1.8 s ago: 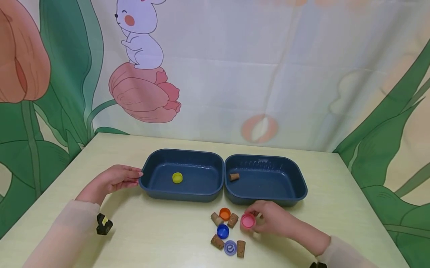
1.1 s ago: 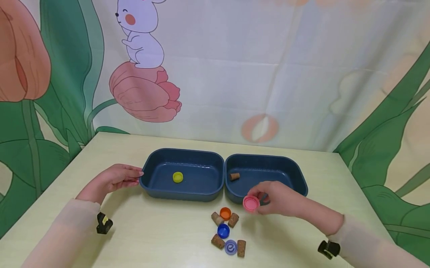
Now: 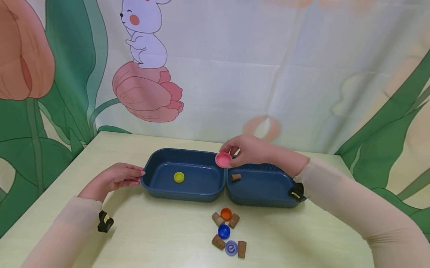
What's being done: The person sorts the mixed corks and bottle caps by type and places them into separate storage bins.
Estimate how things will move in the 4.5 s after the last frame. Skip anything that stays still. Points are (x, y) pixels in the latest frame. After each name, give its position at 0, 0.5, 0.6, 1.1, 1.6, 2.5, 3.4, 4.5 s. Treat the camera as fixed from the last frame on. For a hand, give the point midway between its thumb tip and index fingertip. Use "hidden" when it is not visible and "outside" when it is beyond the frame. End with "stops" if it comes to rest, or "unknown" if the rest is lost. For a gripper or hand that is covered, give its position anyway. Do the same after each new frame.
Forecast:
pink bottle cap: (224, 159) (199, 148) (196, 146) (176, 149) (168, 155) (166, 165) (172, 168) (171, 169)
right hand: (218, 158) (198, 147) (194, 145) (176, 146) (169, 151) (166, 160) (172, 162) (174, 158)

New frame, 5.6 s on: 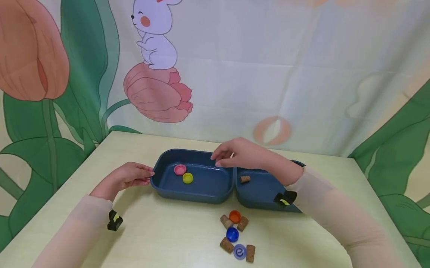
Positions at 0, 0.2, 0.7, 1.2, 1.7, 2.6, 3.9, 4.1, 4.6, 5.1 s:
brown cork: (251, 253) (251, 253) (251, 253) (251, 253) (251, 253) (251, 255) (267, 205) (269, 192) (268, 174) (265, 170)
right hand: (210, 160) (223, 167) (244, 202) (247, 230) (246, 235) (245, 238) (258, 194) (260, 182) (259, 166) (256, 163)

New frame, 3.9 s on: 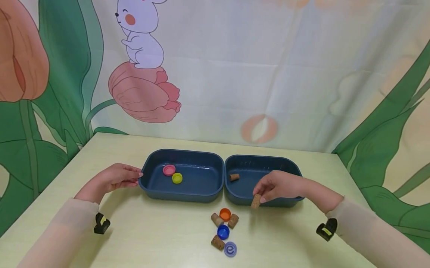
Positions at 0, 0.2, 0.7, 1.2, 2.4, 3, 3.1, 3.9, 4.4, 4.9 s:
brown cork: (256, 201) (257, 188) (257, 171) (254, 167) (248, 176) (244, 180) stops
right hand: (247, 191) (249, 179) (248, 164) (245, 161) (239, 168) (236, 172) (236, 173) (236, 173) (236, 171) (242, 164)

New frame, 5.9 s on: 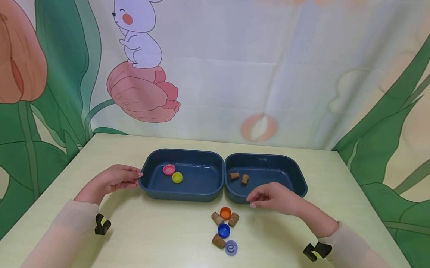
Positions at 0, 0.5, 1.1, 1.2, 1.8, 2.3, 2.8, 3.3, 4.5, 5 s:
translucent purple bottle cap: (230, 248) (230, 248) (230, 248) (230, 248) (230, 248) (231, 247) (234, 244) (239, 223) (221, 169) (208, 160)
right hand: (240, 196) (236, 217) (230, 232) (230, 233) (226, 236) (226, 237) (229, 233) (232, 215) (216, 167) (205, 157)

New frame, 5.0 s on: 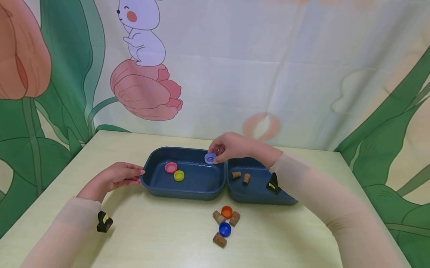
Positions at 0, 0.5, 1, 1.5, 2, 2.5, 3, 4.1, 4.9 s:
translucent purple bottle cap: (210, 159) (197, 153) (189, 154) (184, 158) (183, 161) (182, 163) (182, 165) (184, 169) (185, 171)
right hand: (207, 156) (196, 152) (188, 152) (183, 155) (182, 158) (181, 160) (181, 161) (184, 165) (185, 165)

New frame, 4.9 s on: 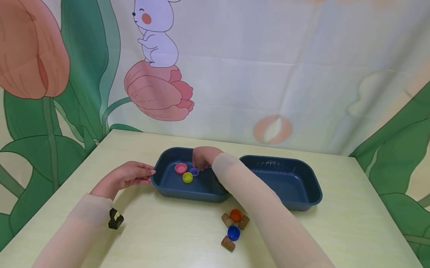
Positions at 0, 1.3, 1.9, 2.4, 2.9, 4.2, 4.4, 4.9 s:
right hand: (194, 166) (202, 148) (222, 157) (236, 182) (241, 206) (238, 210) stops

